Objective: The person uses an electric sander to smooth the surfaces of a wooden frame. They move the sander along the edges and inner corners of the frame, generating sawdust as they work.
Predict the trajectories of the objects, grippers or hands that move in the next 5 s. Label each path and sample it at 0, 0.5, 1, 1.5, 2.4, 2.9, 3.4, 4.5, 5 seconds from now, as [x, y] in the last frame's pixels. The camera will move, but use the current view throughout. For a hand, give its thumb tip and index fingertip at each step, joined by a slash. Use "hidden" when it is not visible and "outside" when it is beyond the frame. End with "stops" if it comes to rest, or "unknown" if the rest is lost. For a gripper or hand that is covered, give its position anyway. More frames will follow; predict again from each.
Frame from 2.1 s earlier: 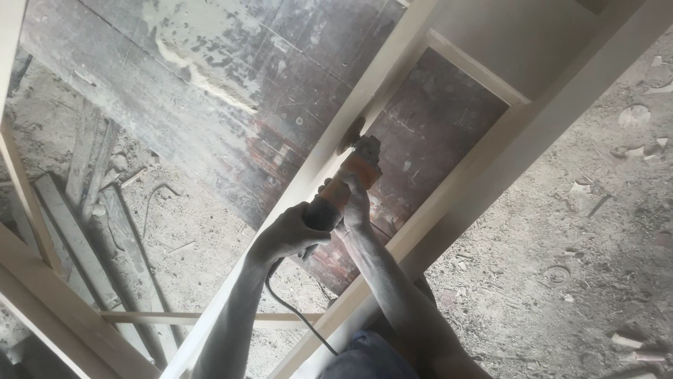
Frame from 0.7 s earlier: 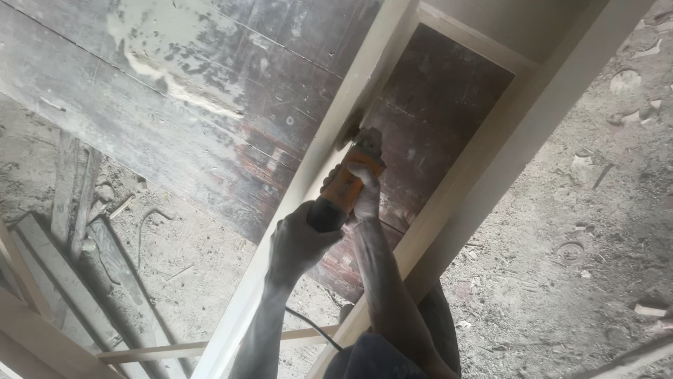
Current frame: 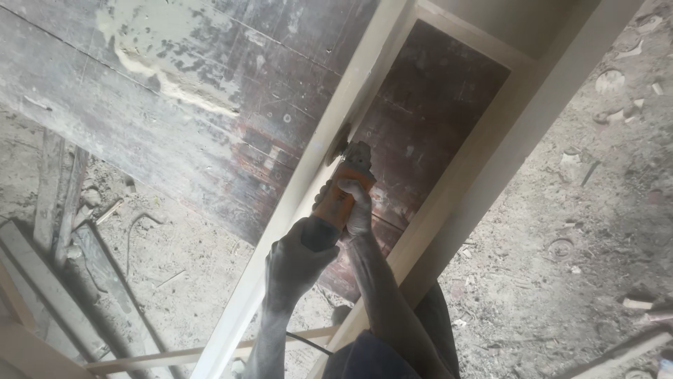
orange electric sander: [340, 197] [378, 130] [338, 201] [339, 199] [380, 138] [340, 200] [359, 167] [352, 177] [377, 144]
left hand: [336, 250]/[319, 224] [376, 177]/[356, 152] [336, 259]/[319, 232] [336, 254]/[318, 231] [374, 180]/[357, 162] [335, 252]/[319, 226] [353, 216]/[340, 193] [349, 232]/[331, 208] [374, 191]/[357, 169]
right hand: [342, 184]/[330, 183] [387, 111]/[373, 108] [343, 186]/[331, 183] [343, 185]/[332, 182] [390, 115]/[377, 108] [345, 181]/[333, 178] [368, 147]/[355, 143] [360, 158]/[347, 155] [386, 117]/[371, 116]

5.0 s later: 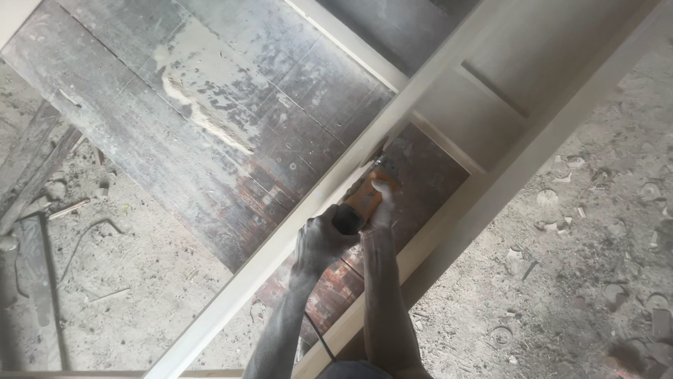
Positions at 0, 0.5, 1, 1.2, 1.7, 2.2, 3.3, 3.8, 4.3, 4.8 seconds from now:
orange electric sander: [365, 199] [398, 159] [355, 207] [344, 219] [304, 261] [314, 250] [363, 195] [323, 239] [353, 206] [351, 209]
left hand: [356, 236]/[346, 215] [388, 200]/[380, 174] [349, 249]/[338, 224] [334, 264]/[325, 239] [292, 308]/[285, 285] [302, 293]/[294, 270] [354, 231]/[345, 209] [312, 281]/[305, 254] [344, 243]/[335, 220] [339, 247]/[331, 224]
right hand: [375, 181]/[363, 177] [407, 144]/[395, 140] [367, 190]/[353, 187] [354, 201]/[340, 196] [313, 244]/[304, 238] [323, 234]/[312, 231] [374, 180]/[363, 175] [335, 222]/[322, 219] [367, 187]/[354, 182] [362, 192]/[347, 190]

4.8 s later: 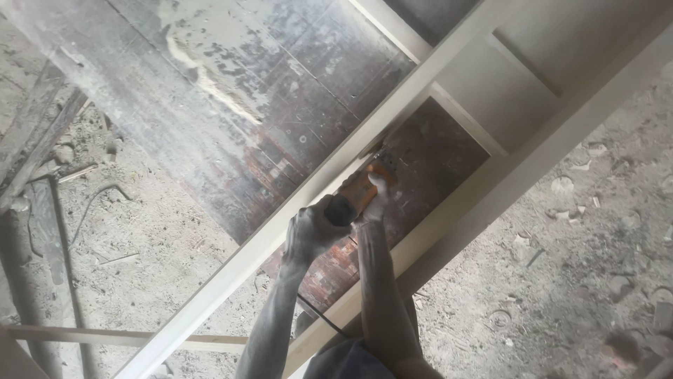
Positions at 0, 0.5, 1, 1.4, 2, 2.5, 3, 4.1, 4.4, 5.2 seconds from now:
orange electric sander: [360, 192] [345, 201] [366, 183] [331, 219] [329, 225] [325, 228] [340, 209] [316, 236] [274, 276] [317, 235]
left hand: [346, 229]/[339, 205] [334, 241]/[326, 211] [355, 217]/[343, 192] [320, 257]/[310, 231] [316, 264]/[307, 240] [312, 268]/[302, 243] [329, 245]/[317, 220] [306, 273]/[292, 247] [263, 318]/[251, 289] [304, 277]/[290, 247]
right hand: [372, 174]/[357, 171] [360, 185]/[347, 181] [382, 167]/[373, 161] [344, 202]/[331, 200] [340, 208]/[329, 204] [338, 212]/[324, 212] [355, 191]/[339, 190] [329, 219]/[318, 214] [287, 262]/[279, 252] [329, 218]/[315, 218]

